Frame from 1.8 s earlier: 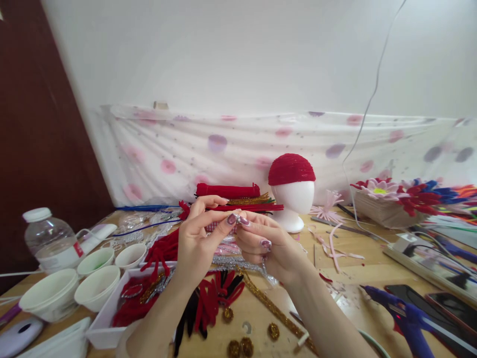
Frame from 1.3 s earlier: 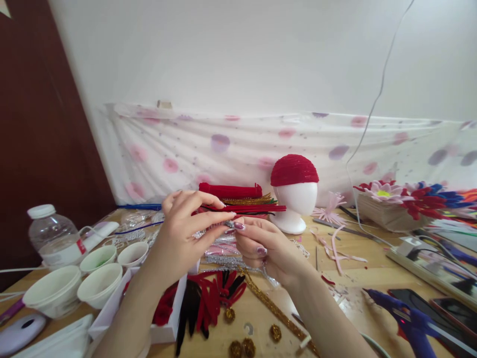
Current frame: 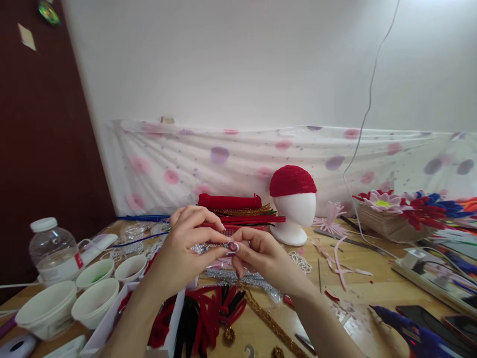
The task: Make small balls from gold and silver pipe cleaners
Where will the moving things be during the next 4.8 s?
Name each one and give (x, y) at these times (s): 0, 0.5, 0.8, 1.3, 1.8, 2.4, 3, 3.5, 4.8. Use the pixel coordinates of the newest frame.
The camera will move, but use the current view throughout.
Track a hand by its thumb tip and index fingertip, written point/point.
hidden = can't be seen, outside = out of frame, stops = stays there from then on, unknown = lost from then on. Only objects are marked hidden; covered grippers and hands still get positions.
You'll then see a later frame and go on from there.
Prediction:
silver pipe cleaner ball: (228, 247) (233, 244) (232, 241) (236, 246) (232, 248) (243, 240) (238, 254) (239, 246) (243, 237)
left hand: (229, 241)/(232, 247) (232, 243)/(229, 252) (233, 238)/(233, 242) (235, 247)/(237, 249) (234, 244)/(240, 246) (241, 239)/(238, 242) (233, 248)/(235, 260) (240, 244)/(232, 252) (240, 237)/(242, 236)
right hand: (227, 243)/(231, 253) (235, 243)/(231, 253) (233, 239)/(238, 251) (237, 245)/(230, 253) (231, 245)/(236, 256) (244, 238)/(240, 249) (238, 249)/(239, 260) (242, 247)/(234, 256) (248, 238)/(244, 244)

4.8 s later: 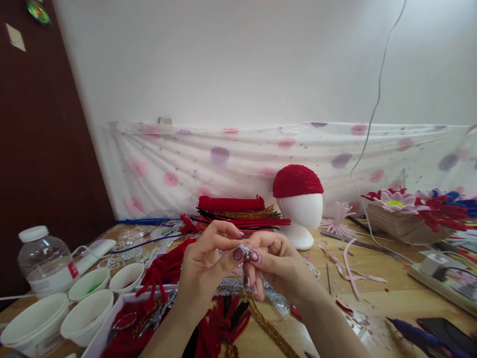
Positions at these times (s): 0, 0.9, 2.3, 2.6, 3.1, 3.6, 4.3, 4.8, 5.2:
silver pipe cleaner ball: (244, 251) (241, 274) (237, 257) (240, 252) (276, 307) (279, 309) outside stops
blue hot glue gun: (423, 340) (423, 340) (423, 340) (423, 340) (423, 340) outside hidden hidden hidden
left hand: (240, 251)/(243, 249) (241, 271)/(240, 274) (235, 256)/(236, 260) (238, 256)/(232, 249) (281, 310)/(274, 293) (284, 318)/(279, 284) outside/(295, 342) outside/(296, 341) outside/(294, 340)
right hand: (250, 253)/(246, 259) (242, 274)/(244, 282) (246, 236)/(242, 265) (289, 272)/(284, 282) outside unknown

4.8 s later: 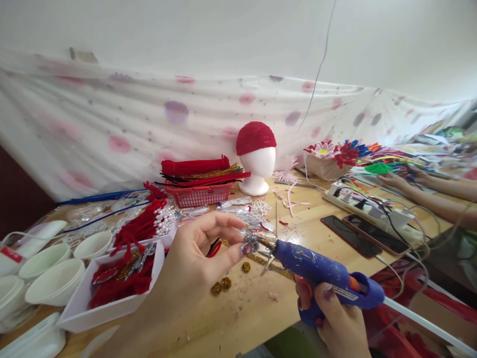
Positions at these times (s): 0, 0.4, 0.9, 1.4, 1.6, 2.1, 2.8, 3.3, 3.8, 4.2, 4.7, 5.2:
silver pipe cleaner ball: (250, 243) (249, 242) (249, 241) (247, 240) (241, 236) (236, 229) (211, 204) (175, 181) (181, 180) (182, 184) (183, 182) (178, 173)
blue hot glue gun: (323, 275) (326, 278) (325, 280) (319, 270) (331, 234) (333, 230) (321, 221) stops
pale wooden stick: (268, 263) (268, 263) (268, 263) (268, 263) (268, 263) (268, 263) (299, 235) (228, 88) (208, 122) (179, 163) (182, 166) (178, 164)
left hand: (246, 245)/(244, 228) (246, 241)/(244, 228) (248, 242)/(243, 228) (246, 241)/(241, 227) (241, 239)/(234, 223) (238, 228)/(231, 216) (207, 205)/(203, 190) (176, 181)/(166, 166) (179, 178)/(177, 166) (182, 179)/(182, 166) (180, 175)/(178, 162) (179, 175)/(171, 169)
right hand: (316, 277)/(306, 305) (315, 280)/(295, 289) (310, 282)/(295, 273) (305, 271)/(298, 280) (314, 233)/(313, 242) (325, 245)/(333, 255) (295, 211)/(292, 223) (239, 141)/(233, 143) (240, 155)/(234, 153) (216, 173)/(224, 191) (218, 176)/(218, 191) (217, 174)/(209, 181)

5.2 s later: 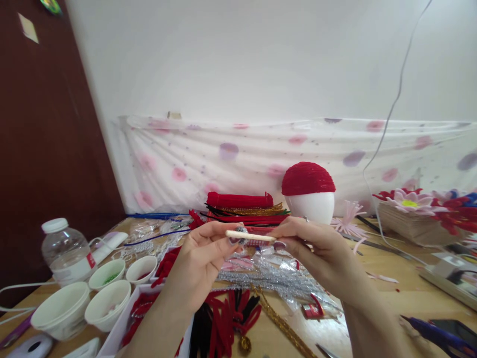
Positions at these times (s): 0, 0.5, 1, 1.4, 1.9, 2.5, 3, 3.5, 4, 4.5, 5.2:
silver pipe cleaner ball: (241, 234) (245, 232) (246, 233) (257, 246) (258, 254) (248, 245) (249, 240) (255, 244) (255, 246) (253, 242) (260, 243)
pale wooden stick: (253, 237) (254, 237) (255, 238) (266, 221) (256, 245) (257, 246) (256, 246) (270, 244) (263, 249) (262, 245) (270, 244)
left hand: (243, 238)/(232, 225) (248, 239)/(237, 227) (249, 240)/(237, 230) (260, 245)/(243, 222) (259, 252)/(241, 224) (257, 247)/(241, 223) (252, 245)/(245, 233) (258, 247)/(253, 237) (259, 249)/(253, 238) (255, 247)/(249, 236) (260, 249)/(259, 235)
right hand: (278, 236)/(269, 244) (276, 235)/(273, 242) (276, 232)/(277, 242) (283, 227)/(280, 243) (278, 241)/(278, 261) (277, 240)/(280, 263) (275, 240)/(273, 256) (283, 243)/(276, 247) (274, 246)/(268, 248) (270, 244)/(267, 246) (273, 244)/(269, 244)

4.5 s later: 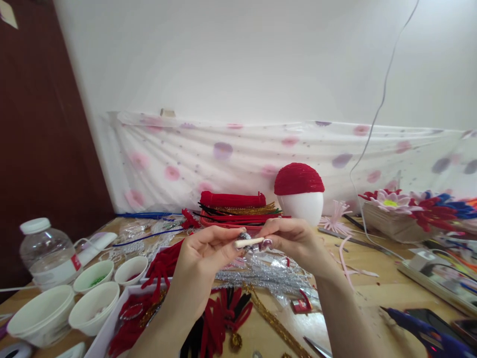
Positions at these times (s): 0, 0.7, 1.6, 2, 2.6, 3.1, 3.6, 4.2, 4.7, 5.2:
silver pipe cleaner ball: (244, 240) (251, 241) (259, 257) (264, 271) (264, 266) (243, 241) (238, 239) (242, 237) (244, 240) (245, 241)
pale wooden stick: (252, 242) (260, 240) (267, 265) (270, 280) (269, 274) (250, 234) (245, 237) (263, 219) (247, 231) (245, 231)
left hand: (246, 244)/(241, 234) (252, 246)/(251, 233) (252, 261)/(263, 254) (257, 271)/(270, 276) (259, 262)/(269, 272) (241, 241)/(233, 234) (238, 239)/(232, 239) (246, 239)/(240, 234) stops
right hand: (261, 241)/(258, 243) (264, 241)/(260, 241) (274, 252)/(268, 248) (288, 259)/(276, 253) (285, 252)/(272, 250) (266, 240)/(255, 252) (265, 244)/(254, 252) (278, 231)/(275, 248) (264, 236)/(263, 258) (265, 234)/(264, 245)

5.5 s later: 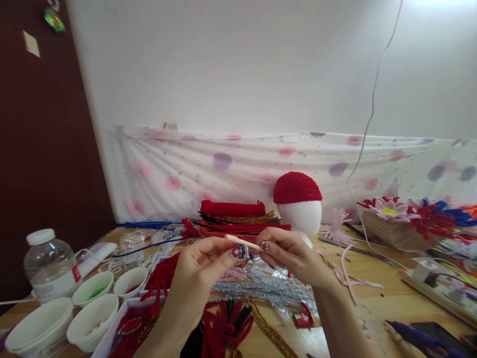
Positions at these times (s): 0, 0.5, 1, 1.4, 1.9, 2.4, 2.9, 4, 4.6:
silver pipe cleaner ball: (243, 253) (245, 257) (243, 251) (232, 237) (225, 232) (226, 232) (247, 260) (254, 264) (251, 263)
pale wooden stick: (244, 243) (249, 249) (250, 244) (252, 253) (304, 210) (349, 252) hidden hidden hidden
left hand: (244, 251)/(240, 244) (242, 257)/(245, 249) (242, 248)/(240, 241) (230, 236)/(227, 231) (226, 232)/(221, 226) (227, 233)/(221, 228) (248, 257)/(244, 250) (257, 265)/(251, 270) (250, 261)/(250, 269)
right hand: (261, 243)/(264, 257) (263, 256)/(264, 258) (259, 242)/(261, 261) (259, 250)/(264, 267) (304, 228)/(299, 245) (294, 264)/(288, 259) (253, 267)/(242, 245) (252, 270)/(247, 256) (250, 270)/(245, 258)

